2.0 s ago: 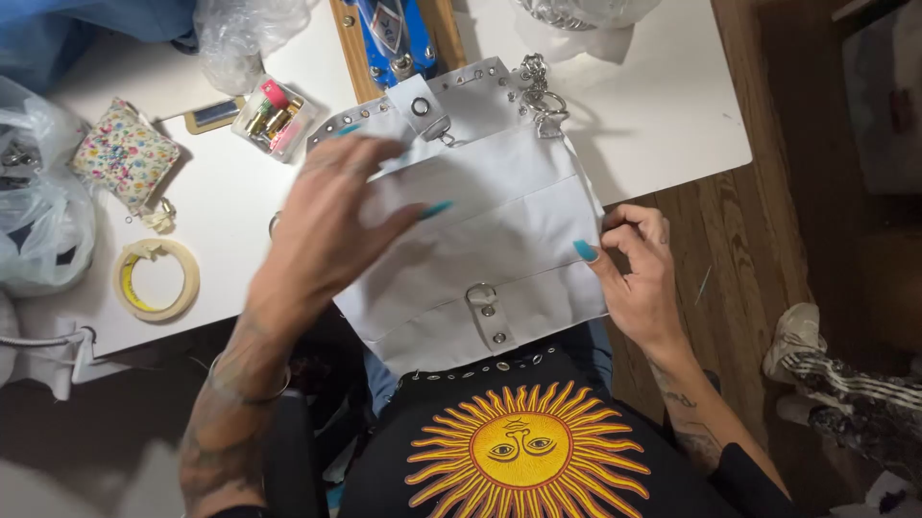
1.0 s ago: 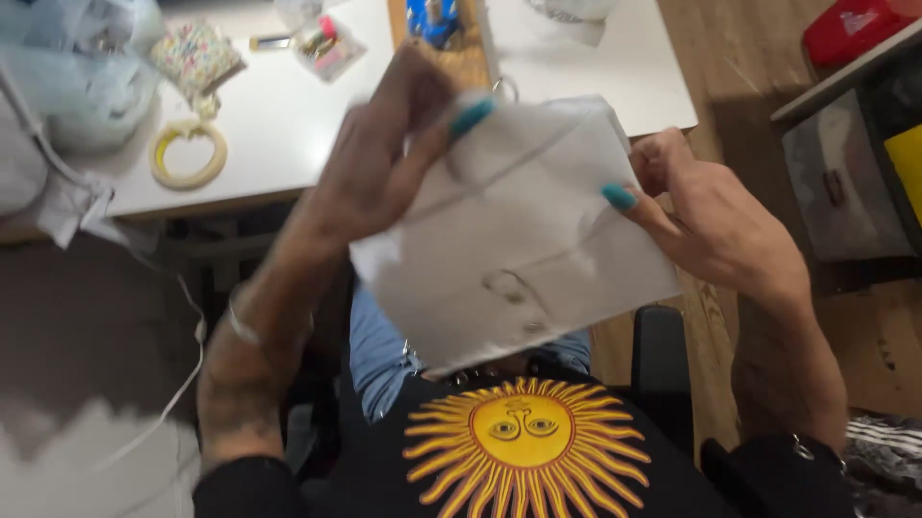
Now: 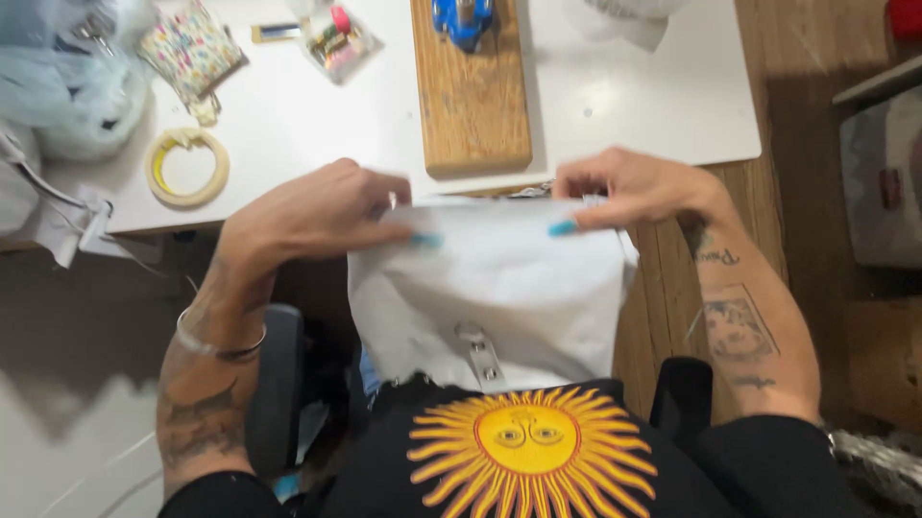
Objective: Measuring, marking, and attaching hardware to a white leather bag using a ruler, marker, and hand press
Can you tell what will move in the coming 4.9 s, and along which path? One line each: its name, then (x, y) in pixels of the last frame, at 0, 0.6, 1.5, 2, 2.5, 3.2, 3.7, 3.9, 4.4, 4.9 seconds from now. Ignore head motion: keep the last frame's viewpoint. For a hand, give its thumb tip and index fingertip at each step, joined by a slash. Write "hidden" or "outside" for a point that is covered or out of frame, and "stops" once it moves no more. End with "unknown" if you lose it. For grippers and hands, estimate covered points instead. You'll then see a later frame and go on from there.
white leather bag with chain strap: (490, 288) (479, 239) (480, 225) (480, 225) (521, 260) (493, 223) (533, 207) (540, 151) (521, 105) (501, 88)
left hand: (419, 233)/(407, 214) (437, 155)/(420, 164) (403, 198)/(404, 191) (403, 165)/(401, 173) (497, 280)/(451, 276) (390, 236)/(398, 200) (437, 139)/(445, 147) (448, 110)/(464, 106) (449, 75)/(466, 71) (453, 45)/(440, 80)
right hand: (564, 229)/(562, 219) (513, 153)/(540, 151) (551, 181)/(552, 176) (538, 147)/(541, 151) (468, 199)/(472, 193) (646, 153)/(600, 120) (694, 144)/(621, 136) (691, 98)/(687, 50) (483, 130)/(481, 46) (506, 32)/outside

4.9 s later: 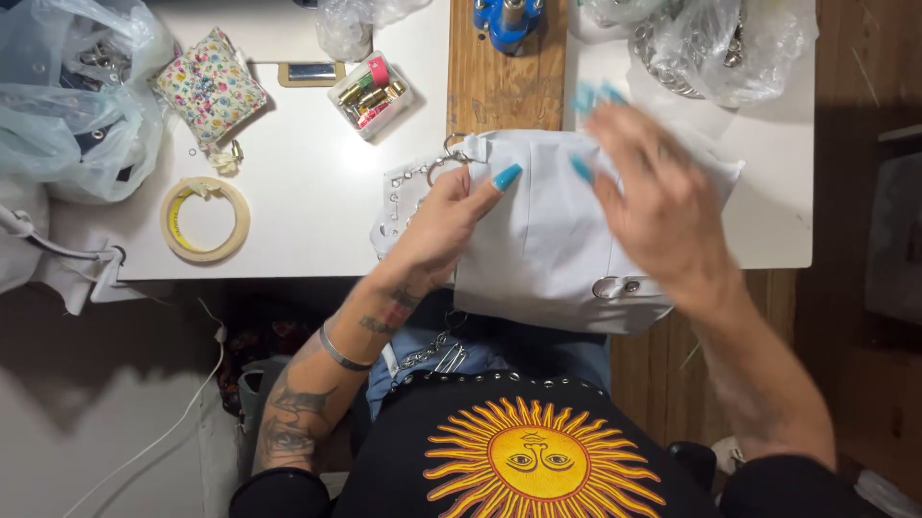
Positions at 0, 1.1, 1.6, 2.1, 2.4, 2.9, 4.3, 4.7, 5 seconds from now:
white leather bag with chain strap: (562, 230) (548, 298) (543, 302) (540, 291) (541, 284) (555, 278) (535, 311) (554, 417) (548, 405)
blue hand press on wooden base: (506, 46) (506, 46) (506, 46) (506, 46) (506, 46) (499, 23) (474, 5) stops
left hand: (516, 174)/(496, 208) (468, 328)/(479, 348) (457, 328)/(430, 363) (460, 328)/(462, 355) (469, 321)/(428, 356) (473, 319)/(438, 354) (456, 351)/(469, 364) (550, 369)/(500, 359) (611, 321)/(548, 303)

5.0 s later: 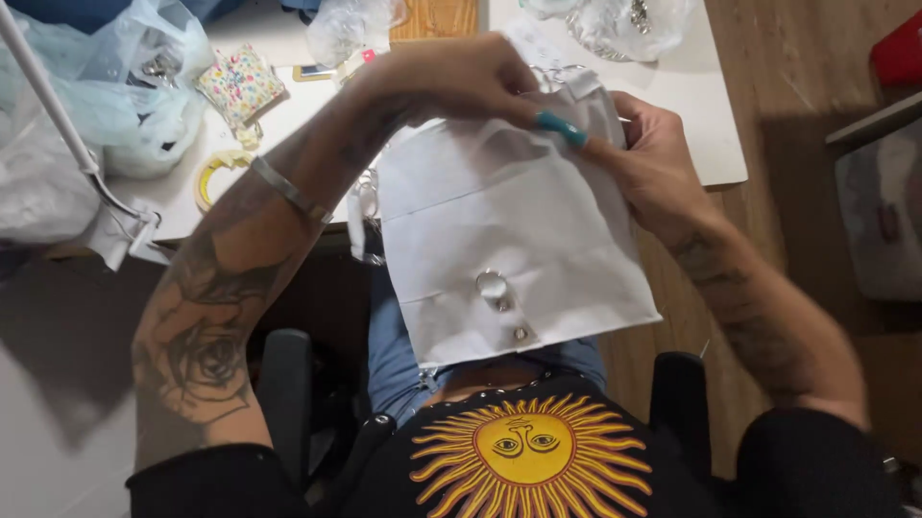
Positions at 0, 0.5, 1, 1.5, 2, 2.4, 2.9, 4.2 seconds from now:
white leather bag with chain strap: (511, 230) (524, 184) (520, 131) (512, 112) (506, 134) (515, 128) (524, 129) (525, 128)
left hand: (544, 133)/(497, 133) (438, 134)/(411, 109) (469, 90)/(462, 14) (396, 99)/(390, 102) (438, 123)/(397, 117) (415, 106)/(411, 131) (420, 112)/(397, 107) (445, 148)/(455, 97)
right hand: (566, 135)/(566, 111) (609, 92)/(623, 59) (604, 91)/(620, 36) (576, 120)/(592, 58) (580, 106)/(623, 105) (614, 90)/(620, 103) (617, 99)/(644, 78) (628, 124)/(630, 76)

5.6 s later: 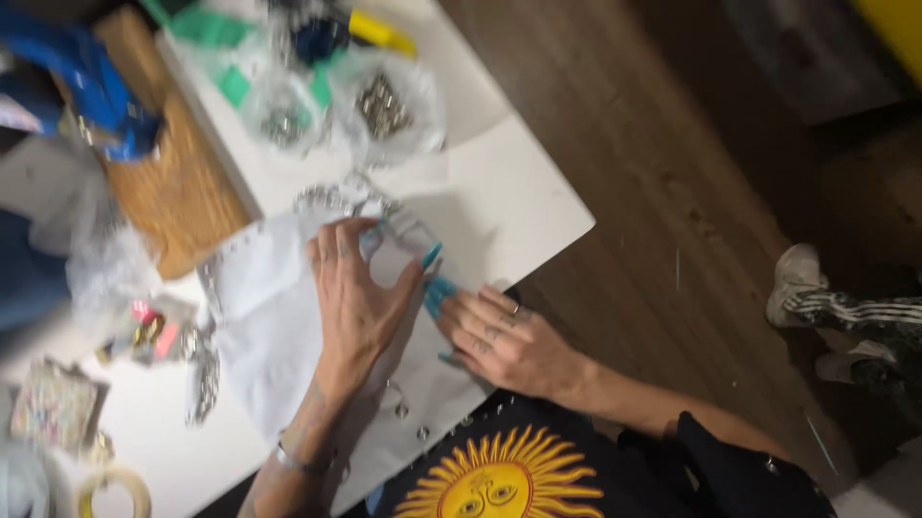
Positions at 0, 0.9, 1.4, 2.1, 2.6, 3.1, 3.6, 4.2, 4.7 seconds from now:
white leather bag with chain strap: (339, 331) (351, 348) (341, 338) (331, 353) (248, 426) (269, 417) (257, 403) (320, 355) (325, 340)
left hand: (424, 263)/(378, 225) (393, 272)/(374, 267) (391, 266)/(377, 265) (369, 268)/(336, 239) (202, 471)/(199, 469) (229, 453)/(191, 469) (228, 443)/(206, 424) (264, 422)/(240, 400) (228, 422)/(218, 393)
right hand: (446, 350)/(440, 325) (470, 331)/(477, 286) (425, 350)/(415, 319) (412, 361)/(415, 306) (236, 404)/(230, 348) (222, 385)/(226, 358) (184, 405)/(168, 361) (368, 361)/(338, 285) (374, 364)/(341, 290)

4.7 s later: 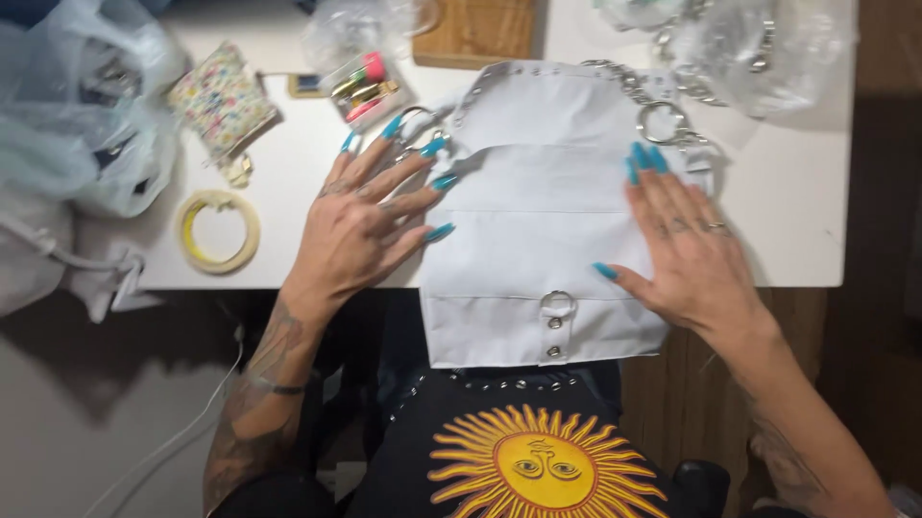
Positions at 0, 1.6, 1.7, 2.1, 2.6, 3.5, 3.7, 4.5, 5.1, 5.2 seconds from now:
green triangular ruler: outside outside outside outside outside outside outside (611, 146) (573, 231) (568, 245)
black marker: hidden hidden hidden hidden outside outside outside (703, 122) (691, 260) (662, 249)
left hand: (433, 229)/(438, 195) (201, 379)/(169, 374) (202, 379)/(171, 374) (277, 314)/(266, 299) unknown

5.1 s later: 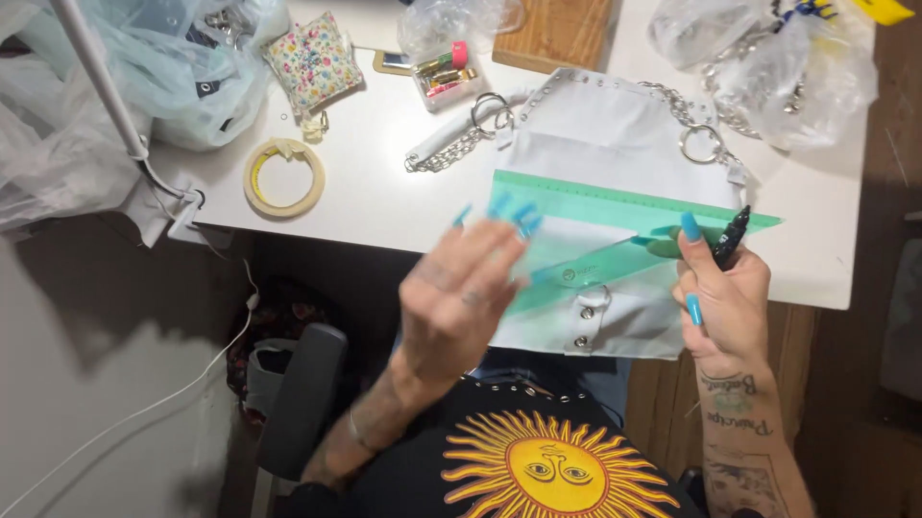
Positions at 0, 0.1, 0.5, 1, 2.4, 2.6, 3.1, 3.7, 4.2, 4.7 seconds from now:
green triangular ruler: (598, 237) (590, 244) (587, 246) (597, 260) (595, 260) stops
black marker: (732, 237) (706, 228) (688, 221) (714, 228) (723, 225) (722, 222) (721, 222) (724, 225) stops
left hand: (536, 282)/(528, 241) (547, 323)/(517, 246) (504, 269)/(499, 225) (484, 271)/(498, 236) (489, 270)/(504, 235) (491, 268)/(504, 236) (492, 269)/(505, 235) (497, 271)/(509, 237) stops
right hand: (682, 226)/(689, 261) (659, 219)/(667, 249) (645, 220)/(674, 252) (668, 222)/(681, 233) (675, 213)/(708, 206) (672, 211)/(708, 206) (675, 212)/(707, 205) (683, 211)/(710, 208) stops

